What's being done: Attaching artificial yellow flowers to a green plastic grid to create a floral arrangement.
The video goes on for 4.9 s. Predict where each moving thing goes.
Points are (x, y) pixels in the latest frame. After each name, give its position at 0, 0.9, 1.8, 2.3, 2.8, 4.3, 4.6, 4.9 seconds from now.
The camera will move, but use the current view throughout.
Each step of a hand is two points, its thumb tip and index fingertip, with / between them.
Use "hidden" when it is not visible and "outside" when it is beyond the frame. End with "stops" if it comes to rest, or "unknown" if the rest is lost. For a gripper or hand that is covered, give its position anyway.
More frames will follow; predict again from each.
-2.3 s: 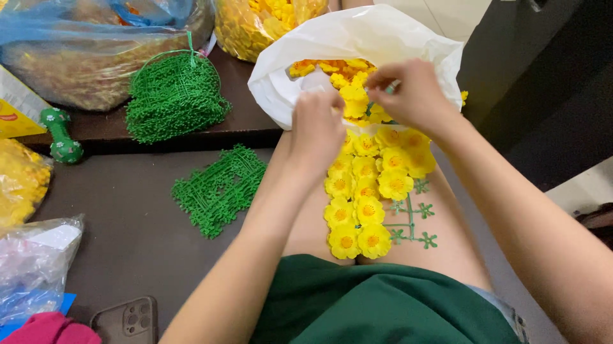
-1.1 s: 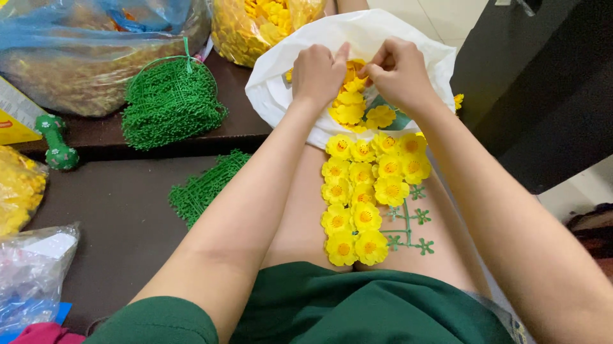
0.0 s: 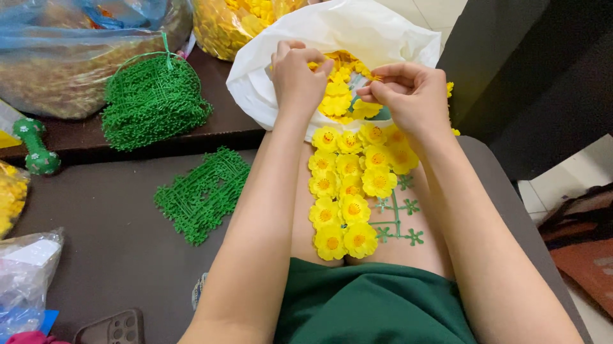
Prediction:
yellow artificial flower: (376, 77) (366, 72) (381, 74) (386, 74) (360, 65) (353, 66) (358, 72) (366, 69)
left hand: (328, 61)/(329, 64) (359, 72)/(363, 70) (328, 72)/(336, 61) (339, 109)/(328, 97) (345, 81)/(334, 74) (343, 68)/(339, 63) (349, 74)/(351, 64) (347, 65)/(354, 58)
right hand: (372, 83)/(374, 78) (364, 80)/(372, 79) (376, 76)/(378, 70) (382, 74)/(382, 74) (344, 86)/(358, 58) (347, 83)/(357, 81) (349, 79)/(361, 79) (354, 76)/(362, 62)

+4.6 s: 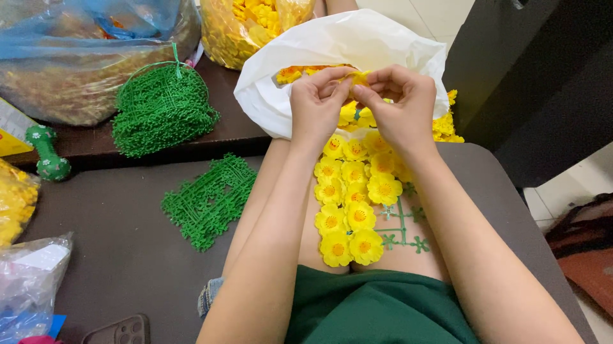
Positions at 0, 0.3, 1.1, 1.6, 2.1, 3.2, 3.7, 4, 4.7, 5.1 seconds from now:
green plastic grid with yellow flowers: (370, 199) (370, 199) (370, 199) (370, 199) (370, 199) (370, 199) (370, 199) (374, 197) (381, 189) (379, 188)
yellow artificial flower: (361, 79) (370, 76) (377, 77) (390, 71) (377, 70) (360, 84) (390, 100) (448, 138) (400, 176) (407, 173)
yellow fabric petal layer: (352, 81) (352, 80) (349, 89) (349, 93) (324, 88) (352, 88) hidden hidden hidden hidden
left hand: (352, 81)/(355, 72) (351, 73)/(357, 66) (337, 90)/(339, 87) (344, 93)/(337, 86) (319, 85)/(312, 80) (358, 77)/(354, 74) (363, 93)/(361, 96) (421, 191)/(421, 177) (404, 157)/(411, 156) (409, 155)/(413, 153)
right hand: (353, 86)/(364, 87) (358, 83)/(365, 70) (364, 86)/(371, 71) (372, 84)/(384, 66) (360, 82)/(375, 68) (358, 96)/(367, 83) (377, 109)/(383, 96) (437, 147)/(441, 133) (414, 186)/(411, 187) (424, 178)/(416, 180)

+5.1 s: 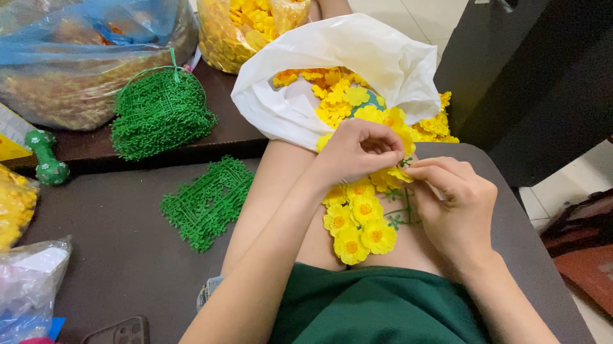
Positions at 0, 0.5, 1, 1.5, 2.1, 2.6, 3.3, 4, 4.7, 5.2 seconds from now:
yellow artificial flower: (399, 174) (406, 172) (409, 170) (414, 172) (408, 184) stops
left hand: (399, 156)/(404, 154) (403, 156)/(404, 158) (405, 160)/(407, 162) (408, 165)/(412, 167) (303, 110)/(306, 106) (315, 115)/(308, 111) (306, 101)/(307, 108) (323, 89)/(312, 82) (315, 85)/(309, 97) (321, 66)/(316, 76)
right hand: (415, 178)/(407, 180) (421, 173)/(412, 169) (424, 176)/(414, 171) (430, 184)/(422, 174) (337, 99)/(338, 91) (322, 79)/(314, 82) (317, 88)/(310, 84) (346, 78)/(346, 84) (371, 111)/(353, 109) (370, 107)/(361, 103)

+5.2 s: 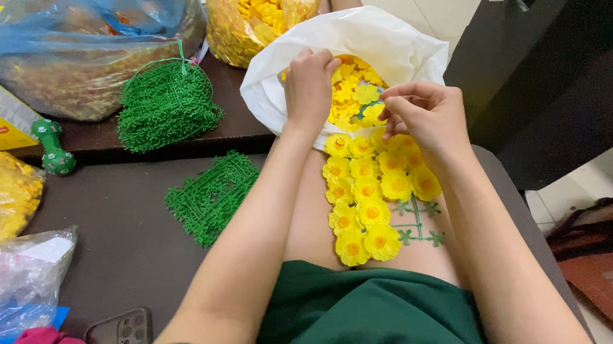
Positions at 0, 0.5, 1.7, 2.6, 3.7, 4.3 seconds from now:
yellow artificial flower: hidden hidden (389, 92) (393, 96) (396, 92) (402, 93)
yellow fabric petal layer: hidden hidden hidden (380, 76) (392, 92) hidden
left hand: (338, 61)/(332, 71) (343, 53)/(352, 75) (380, 86)/(386, 85) (380, 72)/(375, 67) (386, 88)/(396, 82) (382, 94)/(390, 79)
right hand: (389, 104)/(380, 99) (387, 90)/(380, 80) (380, 96)/(394, 83) (388, 99)/(398, 93) (382, 99)/(393, 91) (380, 95)/(391, 83)

